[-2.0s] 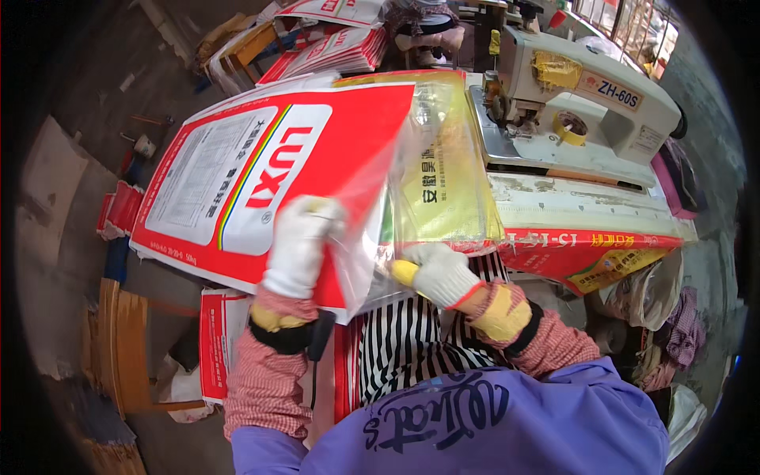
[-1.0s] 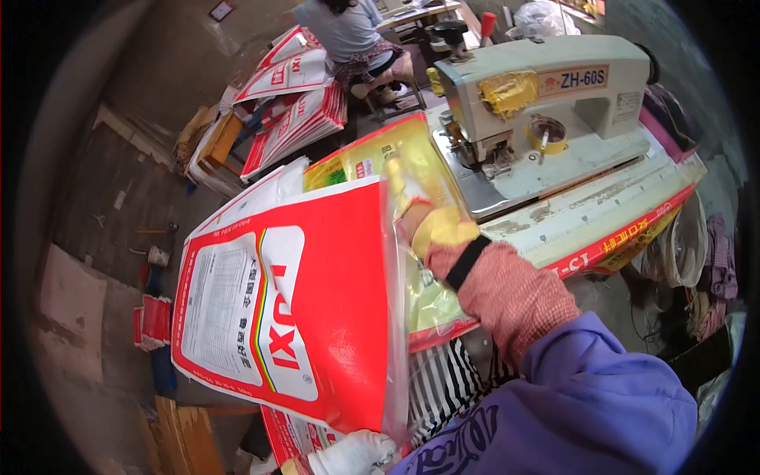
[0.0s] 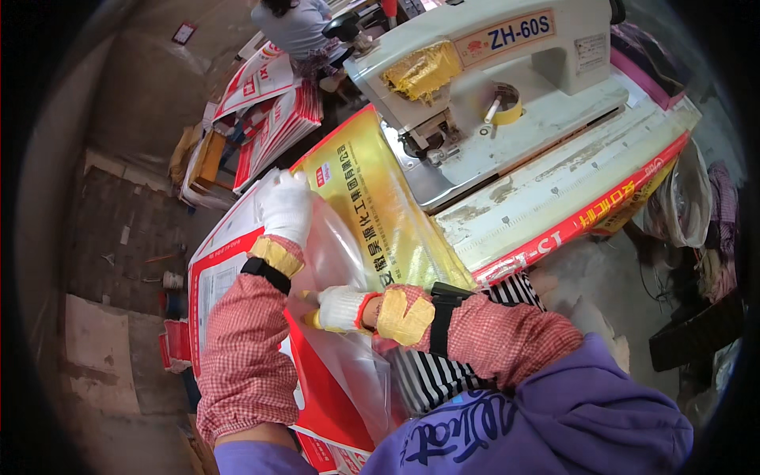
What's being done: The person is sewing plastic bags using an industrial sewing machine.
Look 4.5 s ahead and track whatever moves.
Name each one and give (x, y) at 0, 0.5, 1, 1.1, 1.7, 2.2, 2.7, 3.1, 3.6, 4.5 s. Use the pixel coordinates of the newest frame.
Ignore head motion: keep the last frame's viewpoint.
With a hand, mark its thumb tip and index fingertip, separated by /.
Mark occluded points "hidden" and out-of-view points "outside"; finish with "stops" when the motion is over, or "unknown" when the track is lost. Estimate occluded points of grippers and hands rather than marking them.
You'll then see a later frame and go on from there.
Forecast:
red and white LUXI plastic bag with clear liner: (297, 327) (290, 307) (343, 312) (356, 316) (318, 321) (376, 297) (371, 285) (369, 282) (373, 245) (336, 245)
left hand: (296, 188)/(295, 186) (233, 76)/(231, 71) (284, 67)/(276, 69) (288, 69)/(283, 69) (234, 63)/(232, 62) (378, 152)/(380, 142) (393, 148)/(396, 137) (390, 178)/(395, 173) (338, 73)/(342, 67) (356, 336)/(330, 307)
right hand: (309, 323)/(304, 295) (396, 384)/(401, 380) (465, 273)/(482, 231) (459, 273)/(471, 224) (356, 285)/(355, 258) (502, 322)/(492, 313) (522, 314)/(517, 291) (523, 346)/(530, 330) (470, 222)/(459, 218) (409, 177)/(401, 177)

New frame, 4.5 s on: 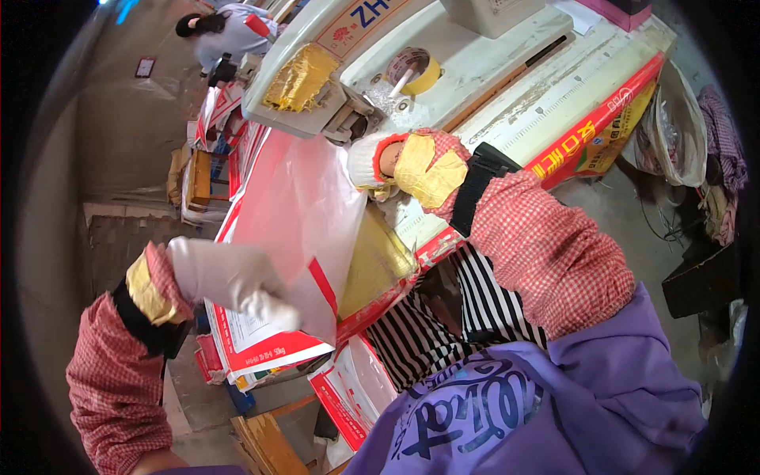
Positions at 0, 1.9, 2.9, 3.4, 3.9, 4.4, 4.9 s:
red and white LUXI plastic bag with clear liner: (279, 255) (277, 252) (254, 204) (228, 230) (246, 276) (267, 356) (347, 438)
left hand: (282, 336)/(270, 313) (412, 375)/(401, 364) (361, 218)/(360, 217) (242, 291)/(246, 289) (253, 362)/(271, 344) (259, 420)/(271, 408) outside
right hand: (349, 167)/(345, 168) (404, 160)/(421, 179) (352, 177)/(348, 161) (330, 192)/(320, 173) (280, 373)/(305, 366) (326, 237)/(331, 241) (350, 353)/(360, 358)

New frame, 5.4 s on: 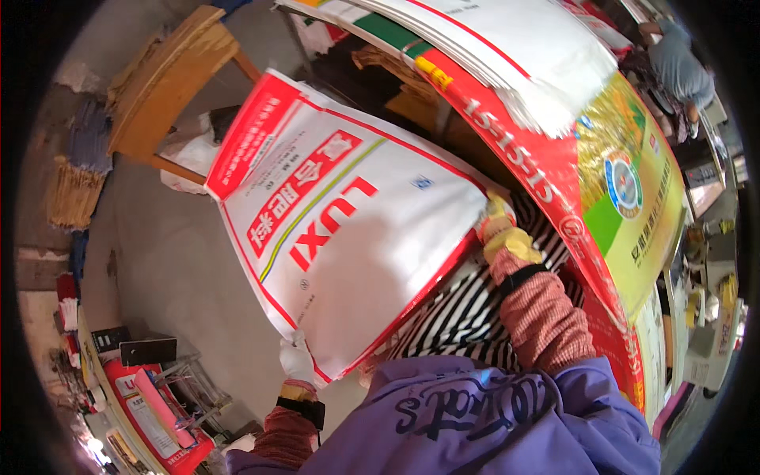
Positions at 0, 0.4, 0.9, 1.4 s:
left hand: (295, 327)/(290, 338) (309, 311)/(305, 307) (356, 284)/(340, 256) (568, 269)/(593, 255)
right hand: (485, 184)/(477, 192) (465, 200)/(461, 207) (524, 267)/(512, 253) (621, 383)/(637, 355)

